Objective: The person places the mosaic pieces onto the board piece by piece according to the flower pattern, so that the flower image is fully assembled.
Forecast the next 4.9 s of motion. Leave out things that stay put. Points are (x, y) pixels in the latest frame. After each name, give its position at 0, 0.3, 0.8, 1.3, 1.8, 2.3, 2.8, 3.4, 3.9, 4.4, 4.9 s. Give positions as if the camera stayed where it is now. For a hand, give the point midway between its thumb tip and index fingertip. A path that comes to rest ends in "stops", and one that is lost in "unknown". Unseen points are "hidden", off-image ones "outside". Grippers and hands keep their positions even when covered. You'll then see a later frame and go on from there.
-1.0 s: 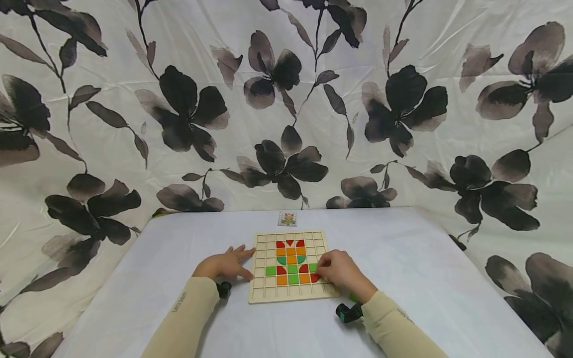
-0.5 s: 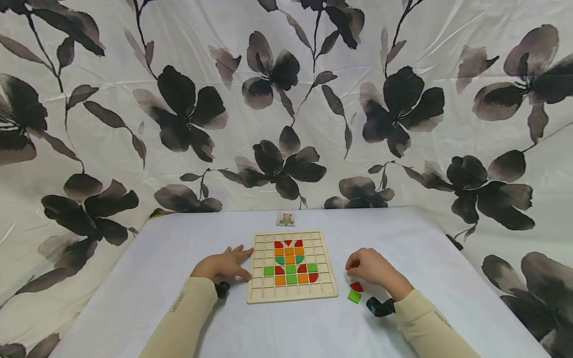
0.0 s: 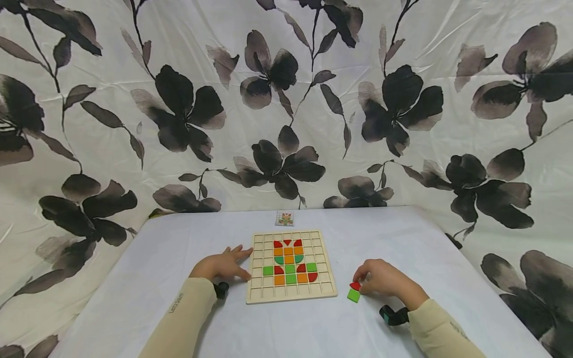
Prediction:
red quarter-circle mosaic piece: (355, 285) (356, 282) (318, 272) (291, 272) (269, 280) stops
green square mosaic piece: (354, 295) (354, 295) (354, 295) (354, 295) (354, 295) (354, 295) (354, 295) (354, 295) (352, 294) (326, 288) (295, 291)
right hand: (349, 286) (347, 282) (309, 270) (280, 270) (258, 274) (253, 280) (265, 275) (328, 283) (343, 296) (317, 288) (286, 293)

